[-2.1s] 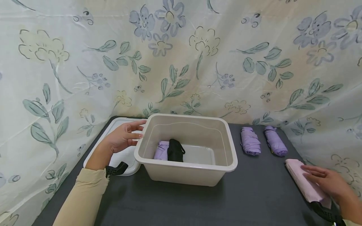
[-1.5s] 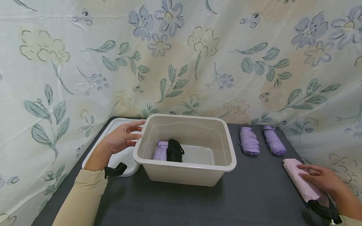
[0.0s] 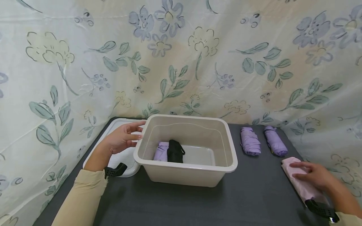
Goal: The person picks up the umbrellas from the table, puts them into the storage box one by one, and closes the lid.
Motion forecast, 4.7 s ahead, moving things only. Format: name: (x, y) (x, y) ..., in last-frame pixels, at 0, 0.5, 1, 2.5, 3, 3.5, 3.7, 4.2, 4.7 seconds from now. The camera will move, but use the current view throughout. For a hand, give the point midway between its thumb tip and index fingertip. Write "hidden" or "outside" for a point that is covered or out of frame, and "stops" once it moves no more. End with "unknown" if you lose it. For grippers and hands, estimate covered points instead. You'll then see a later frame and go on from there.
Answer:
pink folded umbrella: (302, 180) (301, 184) (295, 183) (262, 158) (246, 147) (226, 140) (218, 139) (205, 136) (194, 144)
right hand: (294, 171) (293, 174) (290, 172) (261, 145) (246, 133) (224, 126) (217, 127) (203, 125) (191, 135)

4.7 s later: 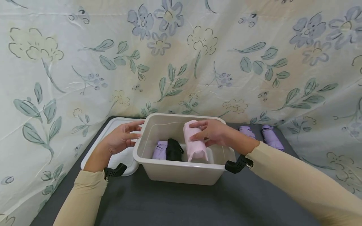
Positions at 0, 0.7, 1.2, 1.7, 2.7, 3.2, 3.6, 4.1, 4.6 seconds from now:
pink folded umbrella: (195, 141) (187, 145) (182, 147) (180, 149) (180, 150) (183, 150) (184, 151) (188, 152) (188, 152)
right hand: (191, 132) (183, 137) (176, 140) (175, 143) (176, 144) (178, 147) (177, 146) (181, 145) (184, 138)

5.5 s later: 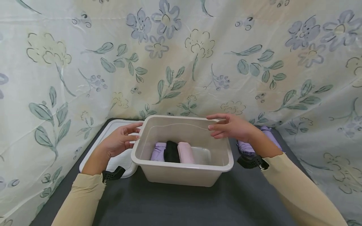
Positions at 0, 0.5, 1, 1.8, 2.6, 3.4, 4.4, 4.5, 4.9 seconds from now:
right hand: (211, 123) (238, 117) (262, 122) (279, 134) (273, 136) (270, 138) stops

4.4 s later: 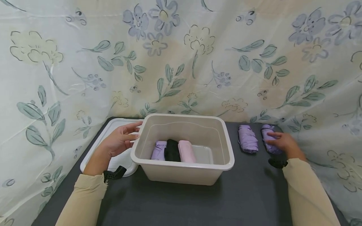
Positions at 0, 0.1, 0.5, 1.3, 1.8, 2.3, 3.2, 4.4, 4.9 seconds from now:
purple folded umbrella with dark stripes: (271, 139) (271, 140) (270, 140) (271, 140) (271, 139) (272, 139) (270, 149) (261, 142) (255, 136)
right hand: (271, 137) (271, 137) (271, 137) (271, 138) (271, 138) (270, 138) (269, 146) (264, 135) (257, 129)

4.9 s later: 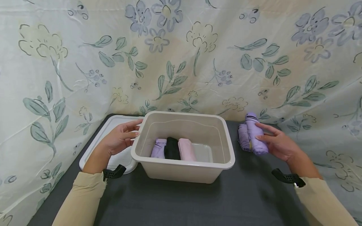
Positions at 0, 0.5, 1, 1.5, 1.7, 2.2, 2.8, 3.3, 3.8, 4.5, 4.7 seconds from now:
purple folded umbrella with dark stripes: (256, 134) (251, 128) (245, 124) (235, 124) (231, 123) (217, 123) (205, 131) (199, 136) (194, 141) (191, 144) (190, 146)
right hand: (258, 128) (252, 123) (245, 118) (234, 117) (229, 117) (214, 118) (201, 125) (194, 131) (188, 137) (185, 142) (185, 144)

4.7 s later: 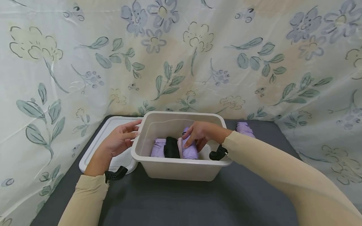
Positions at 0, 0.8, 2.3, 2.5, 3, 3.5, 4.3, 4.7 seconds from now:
purple folded umbrella with dark stripes: (189, 145) (190, 147) (200, 149) stops
right hand: (184, 144) (186, 149) (205, 120) (210, 117) (228, 112) (241, 116) (253, 128) (250, 132)

